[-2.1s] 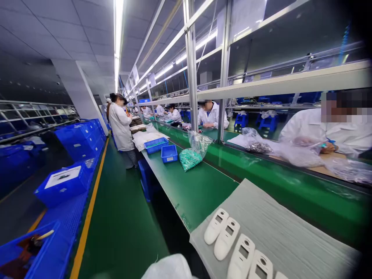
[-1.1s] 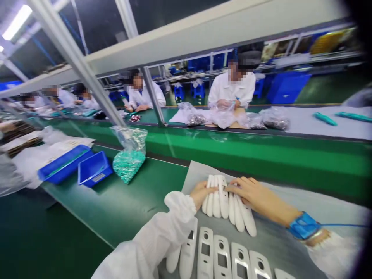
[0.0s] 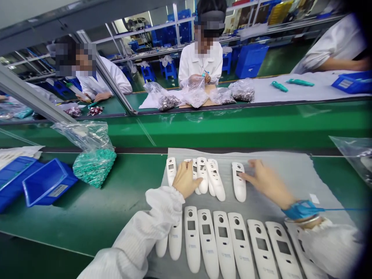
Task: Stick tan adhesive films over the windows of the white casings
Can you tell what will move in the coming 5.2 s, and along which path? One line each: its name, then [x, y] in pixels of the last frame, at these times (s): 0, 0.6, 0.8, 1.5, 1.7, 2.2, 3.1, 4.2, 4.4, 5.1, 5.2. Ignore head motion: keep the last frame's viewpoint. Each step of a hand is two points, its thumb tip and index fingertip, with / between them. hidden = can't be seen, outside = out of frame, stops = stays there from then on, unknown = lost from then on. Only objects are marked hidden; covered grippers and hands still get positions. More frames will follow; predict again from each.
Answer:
white casing: [188, 167] [200, 169] [193, 169] [191, 174] stops
white casing: hidden [206, 178] [206, 178] [206, 178] [206, 178] [206, 178] [206, 178] [207, 176] [204, 184] [225, 177] [225, 178]
white casing: [202, 174] [202, 174] [202, 174] [202, 174] [202, 174] [202, 174] [202, 174] [209, 176] [210, 174] [235, 175] [234, 175]
white casing: hidden hidden hidden [244, 192] [244, 192] [244, 192] [241, 174] [255, 179] stops
white casing: [231, 182] [246, 183] [246, 183] [246, 183] [246, 183] [246, 183] [278, 175] [270, 178] stops
white casing: hidden hidden hidden [251, 173] [260, 176] [289, 178] hidden [289, 177] stops
white casing: [216, 180] [218, 182] [229, 181] [272, 178] [295, 176] [310, 181] stops
left hand: [200, 178]/[193, 161] [202, 173]/[195, 155] [197, 165]/[189, 153] [250, 169]/[247, 161] [257, 165]/[255, 163] [295, 170]/[284, 163] [247, 177]/[242, 174] [208, 167]/[203, 162] [208, 171]/[202, 167] [225, 167]/[218, 167] [224, 167]/[218, 166]

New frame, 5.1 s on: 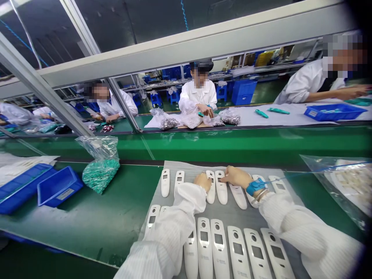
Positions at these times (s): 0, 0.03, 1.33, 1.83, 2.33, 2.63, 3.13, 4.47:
white casing: [166, 183] [166, 183] [168, 178] [163, 175] [184, 180] [184, 182] [193, 177] [190, 183]
white casing: [280, 188] [280, 188] [280, 188] [280, 188] [280, 188] [280, 188] [281, 190] [284, 197]
left hand: [211, 179]/[207, 179] [211, 179]/[206, 178] [175, 174]/[164, 166] [170, 176]/[160, 167] [191, 178]/[183, 171] [190, 179]/[183, 174] [198, 183]/[197, 167] [234, 215]/[232, 193]

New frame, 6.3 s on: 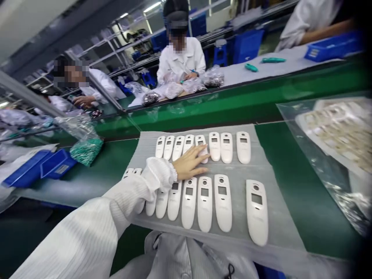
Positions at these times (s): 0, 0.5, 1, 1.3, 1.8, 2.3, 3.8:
white casing: hidden hidden [205, 229] [182, 194] [164, 187] [162, 181] [168, 170]
white casing: hidden hidden [221, 250] [193, 216] [186, 199] [177, 194] [180, 177]
left hand: [206, 170]/[210, 155] [201, 258]/[219, 225] [217, 213]/[247, 252] [190, 220]/[205, 200] [165, 228]/[189, 175] [170, 217]/[181, 214] [166, 192]/[180, 180]

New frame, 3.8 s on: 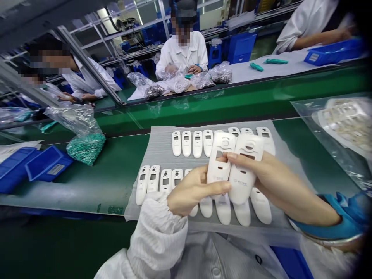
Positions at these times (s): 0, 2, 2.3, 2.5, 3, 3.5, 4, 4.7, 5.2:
white casing: [220, 162] [168, 143] stops
white casing: [245, 168] hidden [158, 142] stops
sheet of tan adhesive films: [352, 128] [352, 128] hidden hidden [291, 221] [277, 236] [279, 235] [267, 237] [312, 238]
tan adhesive film: hidden hidden hidden hidden hidden hidden hidden [305, 225] [320, 197]
right hand: [228, 153]/[219, 152] outside outside outside [351, 267]/[340, 218] [296, 214]/[287, 208] [320, 219]/[318, 215] [323, 244]/[314, 241] [327, 189]/[329, 203]

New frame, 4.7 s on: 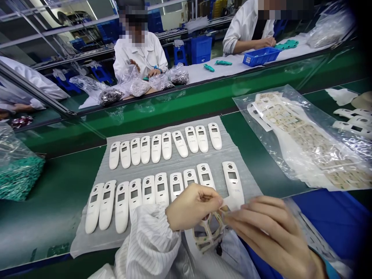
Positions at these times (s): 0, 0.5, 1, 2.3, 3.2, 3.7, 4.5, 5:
sheet of tan adhesive films: [209, 229] [245, 215] [251, 211] [246, 207] [240, 203] [219, 203] [223, 208] [214, 228]
tan adhesive film: [224, 212] [243, 181] [234, 174] [233, 174] [233, 175] [228, 170] stops
tan adhesive film: hidden hidden hidden hidden hidden hidden [233, 202] [228, 222]
left hand: [225, 199]/[225, 215] [232, 214]/[235, 221] [229, 211]/[234, 212] [229, 205]/[233, 207] [228, 189]/[232, 190] [221, 178]/[221, 190] [223, 184]/[221, 193] [198, 198]/[202, 204]
right hand: [239, 223]/[229, 225] [246, 173]/[250, 183] [238, 167]/[240, 173] [235, 166]/[236, 173] [243, 178]/[234, 169] [232, 200]/[226, 189] [244, 209]/[237, 203] [230, 197]/[235, 206]

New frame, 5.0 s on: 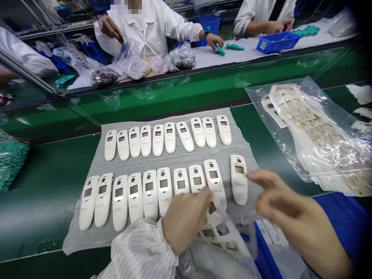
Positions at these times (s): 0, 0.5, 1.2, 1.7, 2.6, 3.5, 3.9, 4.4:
sheet of tan adhesive films: [224, 231] [224, 225] [224, 223] [224, 222] [225, 213] [225, 211] [223, 209] [205, 206]
tan adhesive film: [249, 232] [212, 174] [213, 174] [213, 174] [213, 173] [213, 174] [213, 174] [206, 182]
left hand: [207, 198]/[210, 205] [212, 213]/[218, 216] [212, 214]/[218, 219] [214, 212]/[219, 218] [214, 204]/[217, 210] [211, 193]/[211, 193] [209, 188]/[212, 186] [199, 195]/[199, 201]
right hand: [251, 204]/[255, 214] [217, 165]/[218, 171] [217, 167]/[217, 173] [217, 167]/[216, 172] [217, 167]/[216, 171] [223, 176]/[218, 166] [222, 173]/[216, 169] [212, 199]/[213, 203]

